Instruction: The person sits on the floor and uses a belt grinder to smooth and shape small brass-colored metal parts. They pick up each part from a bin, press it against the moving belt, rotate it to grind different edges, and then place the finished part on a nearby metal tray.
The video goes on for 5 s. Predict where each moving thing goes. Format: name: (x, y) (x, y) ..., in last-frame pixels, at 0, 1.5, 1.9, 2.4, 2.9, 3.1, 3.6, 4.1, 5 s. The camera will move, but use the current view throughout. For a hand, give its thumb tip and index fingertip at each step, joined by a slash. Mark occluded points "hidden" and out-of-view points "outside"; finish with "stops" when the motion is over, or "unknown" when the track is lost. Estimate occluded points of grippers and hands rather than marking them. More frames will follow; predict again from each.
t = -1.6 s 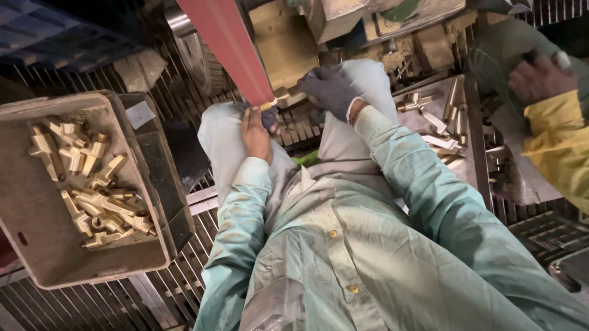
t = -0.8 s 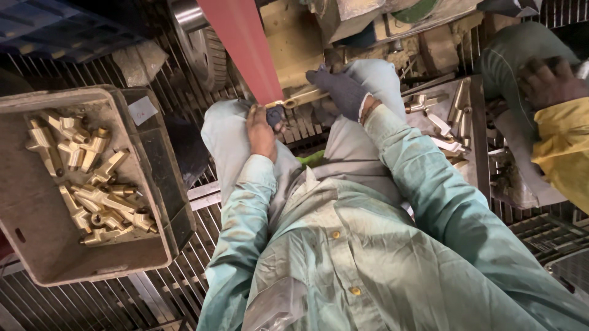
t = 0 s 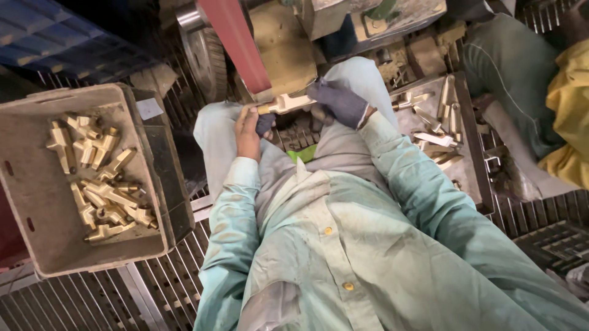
brass tap body: (286, 104) (298, 124) (302, 140) (289, 137) (299, 129) (300, 128) (299, 119) (295, 118) (293, 121)
left hand: (253, 108)/(263, 108) (294, 127)/(292, 124) (285, 123)/(283, 119) (261, 116)/(267, 122) (264, 110)/(276, 120) (264, 114)/(274, 108) (275, 110)/(285, 111) (275, 109)/(285, 107) (267, 115)/(273, 115)
right hand: (310, 90)/(312, 107) (307, 123)/(304, 127) (303, 130)/(303, 131) (298, 166)/(287, 131) (296, 150)/(300, 136) (295, 145)/(300, 133) (284, 130)/(293, 125) (277, 126)/(287, 121) (264, 118)/(273, 119)

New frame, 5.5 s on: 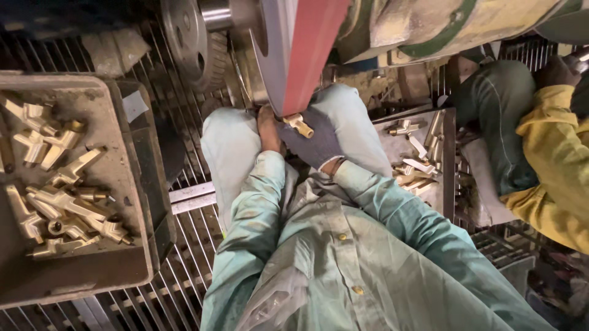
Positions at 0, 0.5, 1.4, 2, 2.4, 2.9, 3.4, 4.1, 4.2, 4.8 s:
brass tap body: (295, 122) (307, 131) (308, 152) (306, 155) (311, 148) (308, 133) (309, 129) (306, 128) (304, 128) (301, 121)
left hand: (272, 108)/(277, 105) (274, 110)/(282, 108) (269, 129)/(274, 123) (282, 131)/(287, 125) (281, 119)/(287, 123) (276, 114)/(279, 109) (276, 115)/(286, 117) (270, 113)/(274, 108) (267, 114)/(272, 108) (267, 105)/(271, 100)
right hand: (283, 128)/(288, 124) (306, 151)/(311, 141) (321, 188)/(327, 150) (327, 174)/(317, 162) (321, 181)/(323, 149) (316, 160)/(321, 141) (309, 145)/(316, 137) (298, 134)/(302, 128) (294, 133)/(299, 130) (294, 131)/(302, 123)

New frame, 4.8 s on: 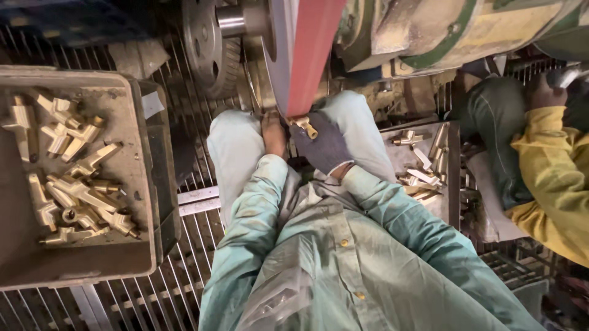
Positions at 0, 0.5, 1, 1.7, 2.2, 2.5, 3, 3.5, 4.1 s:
brass tap body: (302, 123) (305, 140) (309, 162) (300, 128) (299, 125) (292, 122) (300, 143) (308, 163) (390, 127)
left hand: (272, 111)/(276, 107) (267, 120)/(273, 113) (265, 140)/(285, 128) (270, 118)/(280, 121) (270, 120)/(277, 120) (273, 120)/(270, 113) (262, 124)/(272, 117) (277, 142)/(290, 134) (271, 133)/(278, 128)
right hand: (293, 128)/(301, 121) (311, 165)/(320, 144) (310, 188)/(322, 153) (294, 137)/(302, 130) (290, 126)/(297, 123) (284, 125)/(292, 122) (311, 170)/(315, 148) (315, 191)/(321, 158) (397, 156)/(383, 156)

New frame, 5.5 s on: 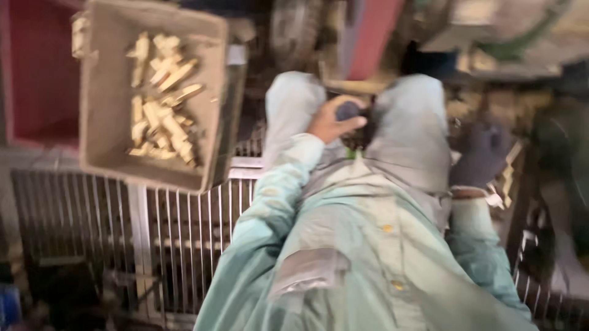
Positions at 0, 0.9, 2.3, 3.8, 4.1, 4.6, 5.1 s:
brass tap body: (170, 124) (170, 124) (202, 121) (389, 137) (387, 134) (387, 126) (380, 121)
left hand: (362, 121)/(360, 108) (182, 128)/(168, 131) (230, 134)/(221, 132) (339, 109)/(344, 113) (342, 106)/(346, 111) (346, 103)/(354, 110) (352, 110)/(356, 111)
right hand: (479, 127)/(481, 118) (363, 132)/(363, 122) (353, 140)/(354, 130) (374, 175)/(374, 136) (363, 168)/(373, 134) (364, 154)/(373, 131) (360, 135)/(373, 122)

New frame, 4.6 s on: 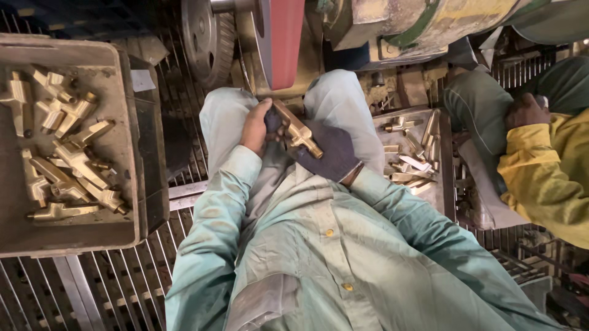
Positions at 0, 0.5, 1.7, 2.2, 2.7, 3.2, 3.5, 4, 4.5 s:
left hand: (269, 102)/(280, 107) (281, 106)/(285, 106) (274, 110)/(285, 108) (268, 103)/(280, 99) (294, 104)/(294, 101) (274, 107)/(284, 105) (259, 111)/(270, 105) (272, 120)/(275, 113) (273, 111)/(280, 113)
right hand: (294, 152)/(298, 128) (286, 134)/(297, 118) (276, 119)/(279, 121) (275, 121)/(276, 118) (283, 130)/(287, 120) (307, 153)/(312, 123) (310, 163)/(315, 128) (309, 154)/(315, 126) (311, 162)/(307, 161)

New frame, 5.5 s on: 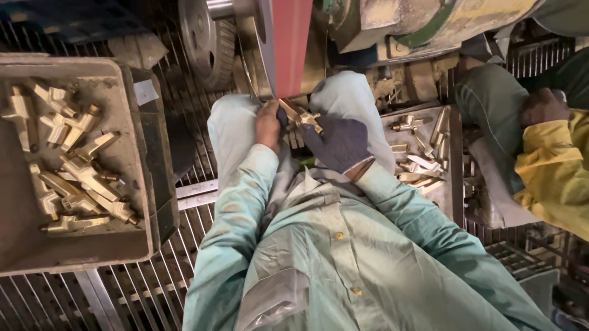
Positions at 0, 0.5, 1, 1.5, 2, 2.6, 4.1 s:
brass tap body: (299, 115) (301, 115) (303, 118) (300, 119) (306, 116) (312, 128) (294, 129)
left hand: (273, 99)/(284, 100) (275, 104)/(284, 103) (272, 109)/(284, 105) (271, 111)/(282, 111) (276, 104)/(286, 104) (272, 103)/(284, 99) (279, 108)/(294, 108)
right hand: (304, 128)/(317, 133) (299, 118)/(313, 120) (290, 115)/(305, 121) (288, 117)/(308, 125) (298, 120)/(309, 121) (321, 154)/(328, 144) (295, 160)/(294, 151)

